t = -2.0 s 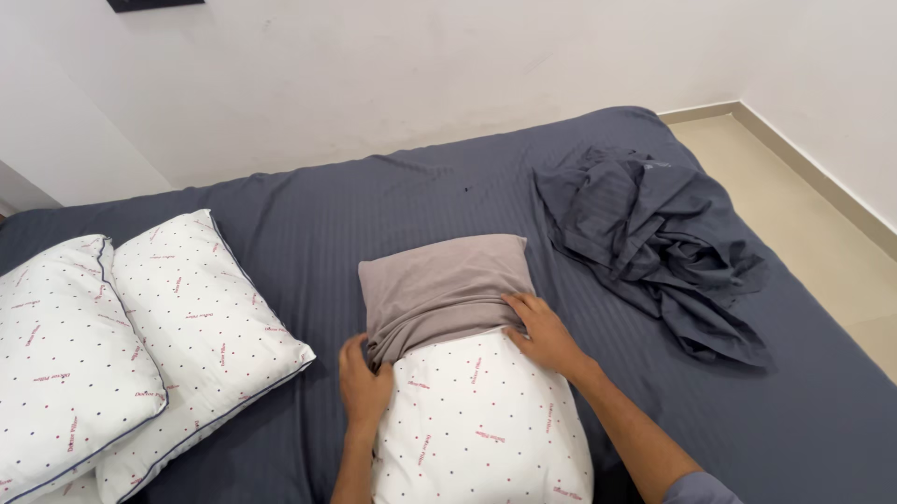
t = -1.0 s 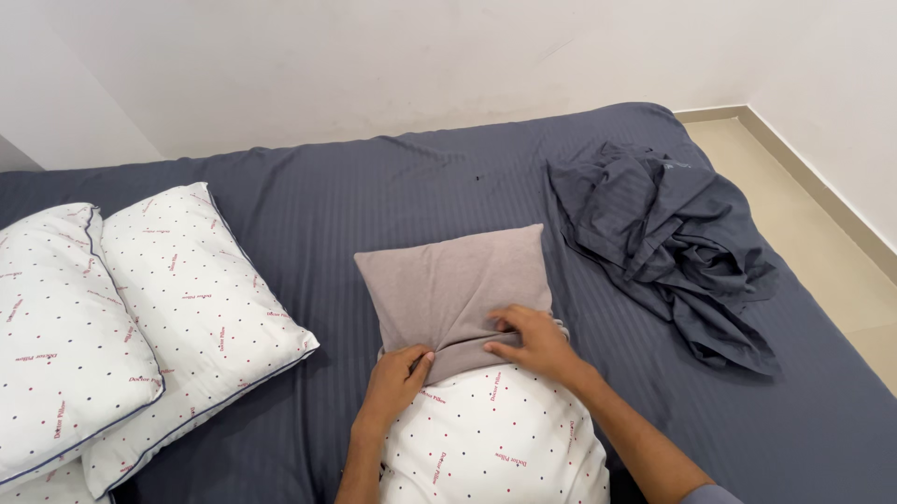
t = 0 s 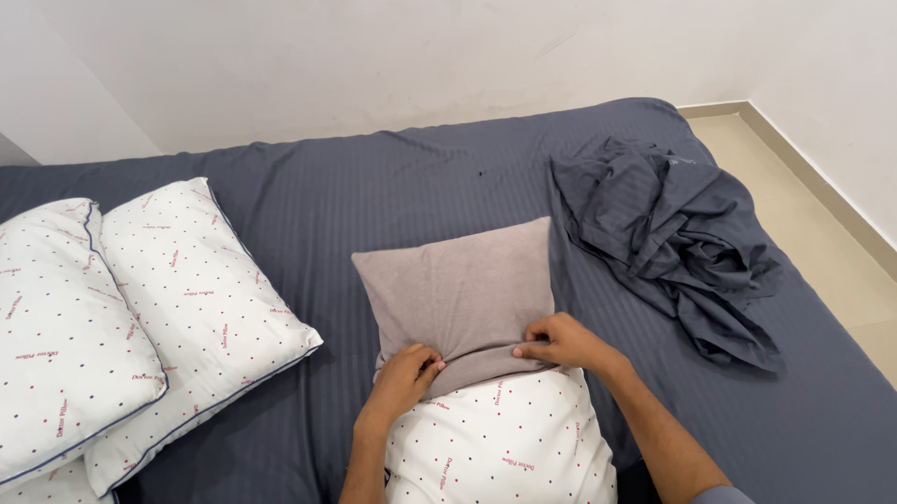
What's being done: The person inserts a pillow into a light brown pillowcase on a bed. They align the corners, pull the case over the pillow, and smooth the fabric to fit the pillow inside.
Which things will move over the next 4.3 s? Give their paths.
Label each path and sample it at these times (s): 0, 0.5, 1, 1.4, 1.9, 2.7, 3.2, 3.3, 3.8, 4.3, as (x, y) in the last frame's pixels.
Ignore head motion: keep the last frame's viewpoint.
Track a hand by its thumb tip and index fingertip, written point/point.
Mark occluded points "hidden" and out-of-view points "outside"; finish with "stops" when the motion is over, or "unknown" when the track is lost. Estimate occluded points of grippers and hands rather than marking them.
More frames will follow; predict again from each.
white dotted pillow: (493, 438) (493, 432) (493, 433) (499, 434) (494, 436) (490, 423) (503, 414) (498, 407) (494, 421) (499, 436)
left hand: (444, 363)/(439, 365) (396, 349)/(387, 357) (387, 360)/(377, 364) (440, 356)/(444, 350) (436, 379)/(447, 374) (459, 340)/(447, 324) (447, 339)/(447, 340) (447, 339)/(446, 339) (385, 337)/(384, 349) (382, 351)/(381, 366)
right hand: (517, 356)/(541, 358) (549, 310)/(553, 322) (552, 321)/(560, 323) (505, 336)/(507, 334) (498, 274)/(496, 258) (471, 231)/(470, 233) (502, 260)/(517, 242) (525, 279)/(541, 267) (545, 311)/(549, 327) (558, 329)/(559, 337)

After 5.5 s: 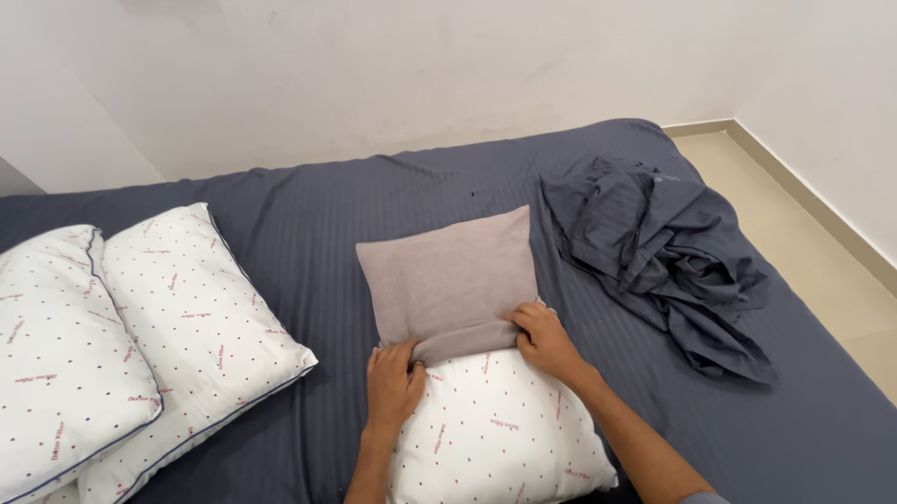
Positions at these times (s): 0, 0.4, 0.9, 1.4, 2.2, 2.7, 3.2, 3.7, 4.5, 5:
light brown pillowcase: (451, 286) (448, 290) (453, 300) (458, 301) (456, 302) (454, 301) (455, 304) (453, 304) (453, 303) (428, 285)
white dotted pillow: (493, 423) (489, 426) (489, 434) (489, 434) (490, 433) (490, 442) (489, 436) (489, 436) (489, 434) (472, 414)
left hand: (414, 361)/(415, 343) (398, 348)/(389, 353) (387, 352)/(383, 363) (382, 358)/(389, 358) (381, 359)/(374, 364) (440, 359)/(432, 376) (386, 351)/(373, 356) (392, 354)/(387, 364) (411, 351)/(391, 344) (366, 342)/(344, 332)
right hand: (527, 335)/(509, 320) (534, 313)/(533, 313) (543, 315)/(539, 321) (548, 325)/(539, 331) (538, 318)/(555, 325) (500, 390)/(497, 371) (542, 308)/(554, 305) (544, 317)/(544, 333) (538, 318)/(536, 332) (534, 293)/(541, 295)

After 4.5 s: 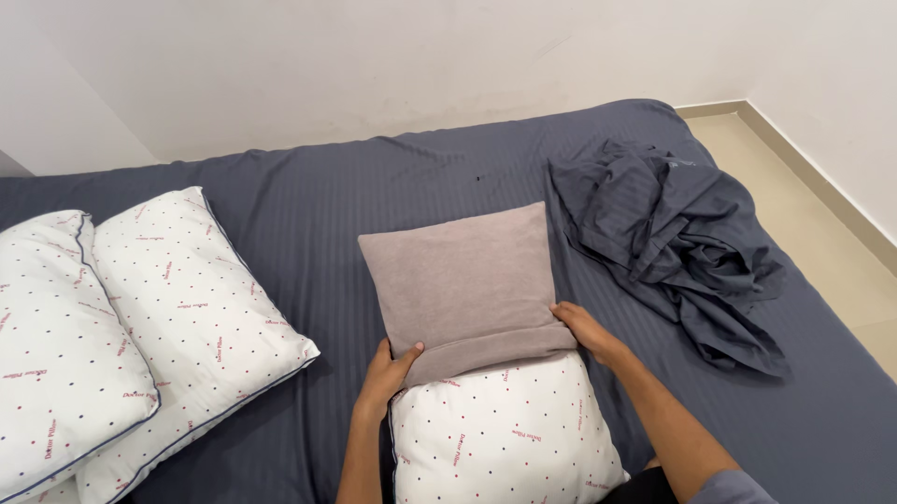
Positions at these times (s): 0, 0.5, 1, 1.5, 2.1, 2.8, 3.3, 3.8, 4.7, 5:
light brown pillowcase: (464, 293) (439, 275) (437, 270) (437, 277) (446, 280) (455, 304) (455, 301) (454, 298) (477, 285) (474, 292)
white dotted pillow: (500, 427) (485, 409) (483, 402) (491, 414) (493, 415) (497, 443) (509, 446) (494, 439) (506, 417) (511, 426)
left hand: (421, 343)/(399, 335) (375, 333)/(352, 323) (433, 342)/(428, 330) (437, 344)/(413, 325) (405, 334)/(394, 347) (394, 357)/(380, 359) (550, 361)/(492, 320) (517, 329)/(505, 305) (404, 357)/(382, 329) (432, 346)/(428, 337)
right hand: (551, 308)/(548, 323) (550, 284)/(556, 285) (498, 330)/(502, 299) (500, 321)/(501, 307) (525, 313)/(535, 323) (527, 334)/(548, 348) (562, 302)/(530, 320) (560, 294)/(518, 312) (518, 328)/(518, 311) (515, 331)/(518, 323)

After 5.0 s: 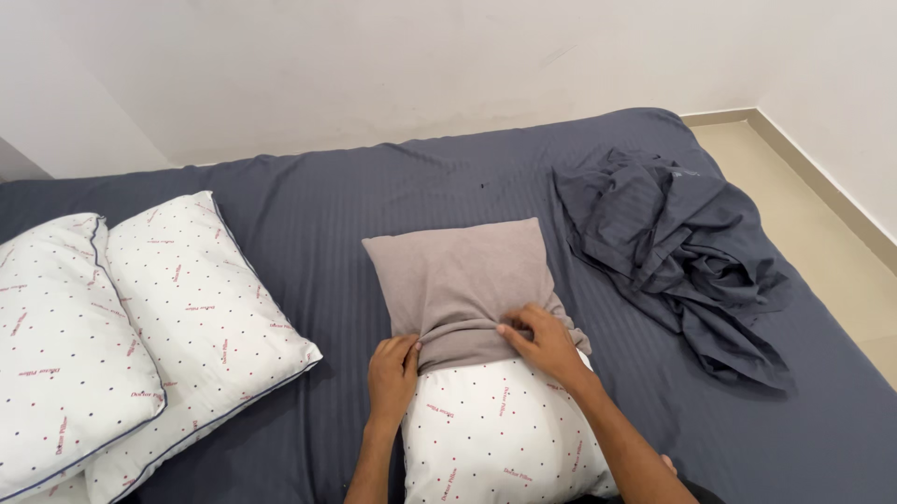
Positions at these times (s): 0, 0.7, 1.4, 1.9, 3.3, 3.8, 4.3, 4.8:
light brown pillowcase: (464, 294) (457, 301) (458, 303) (468, 310) (447, 312) (445, 314) (442, 324) (435, 317)
white dotted pillow: (498, 424) (495, 437) (502, 433) (508, 440) (475, 450) (476, 451) (469, 450) (460, 439)
left hand: (422, 346)/(419, 337) (436, 371)/(443, 363) (406, 346)/(388, 348) (394, 362)/(392, 367) (416, 349)/(414, 348) (422, 349)/(421, 354) (426, 369)/(423, 373) (430, 345)/(425, 344)
right hand: (502, 332)/(506, 324) (479, 347)/(477, 335) (534, 300)/(547, 293) (555, 319)/(559, 323) (479, 347)/(475, 344) (494, 367)/(486, 365) (431, 250)/(428, 240) (434, 238)/(434, 239)

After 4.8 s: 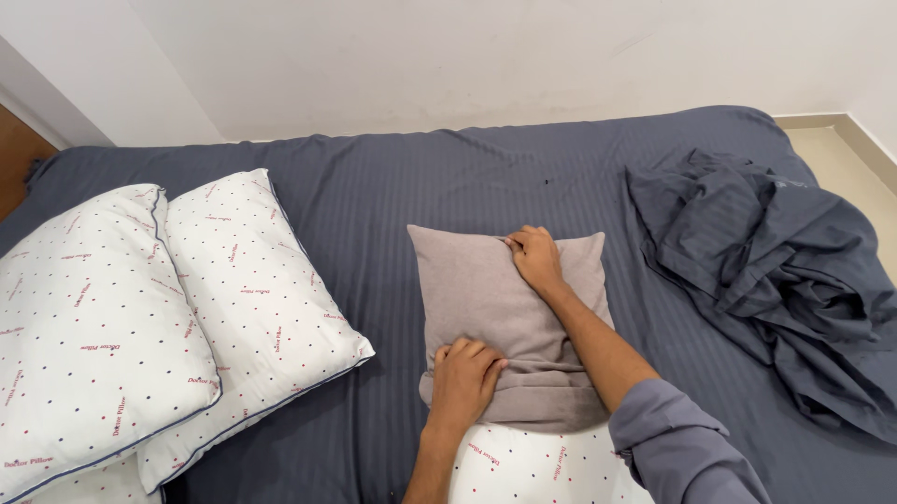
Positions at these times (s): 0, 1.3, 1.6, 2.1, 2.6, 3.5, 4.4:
light brown pillowcase: (510, 328) (527, 330) (528, 335) (527, 332) (554, 315) (543, 319) (531, 318)
white dotted pillow: (533, 466) (546, 481) (548, 484) (547, 480) (573, 474) (570, 480) (552, 460)
left hand: (511, 362)/(503, 358) (468, 364)/(461, 363) (462, 384)/(458, 386) (457, 370)/(453, 353) (505, 366)/(502, 362) (526, 403)/(513, 400) (443, 374)/(442, 376)
right hand: (509, 239)/(508, 239) (617, 349)/(615, 351) (622, 363)/(619, 368) (621, 337)/(614, 347) (591, 378)/(582, 370) (568, 387)/(571, 384) (637, 352)/(627, 342)

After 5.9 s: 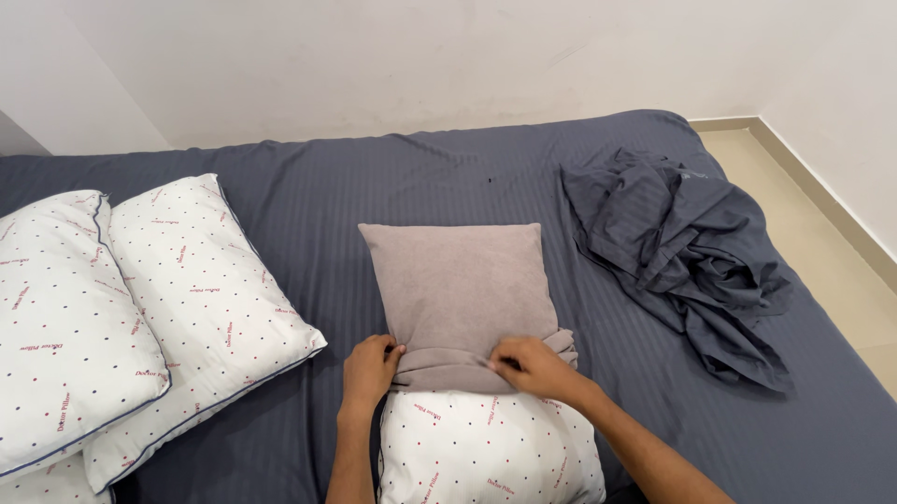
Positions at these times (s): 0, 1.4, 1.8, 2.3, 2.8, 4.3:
left hand: (406, 347)/(397, 347) (449, 358)/(446, 362) (440, 350)/(438, 350) (429, 367)/(418, 360) (419, 386)/(416, 385) (439, 372)/(427, 373)
right hand: (489, 368)/(494, 368) (469, 354)/(471, 344) (476, 351)/(474, 353) (477, 344)/(477, 347) (479, 345)/(478, 347) (538, 354)/(537, 341)

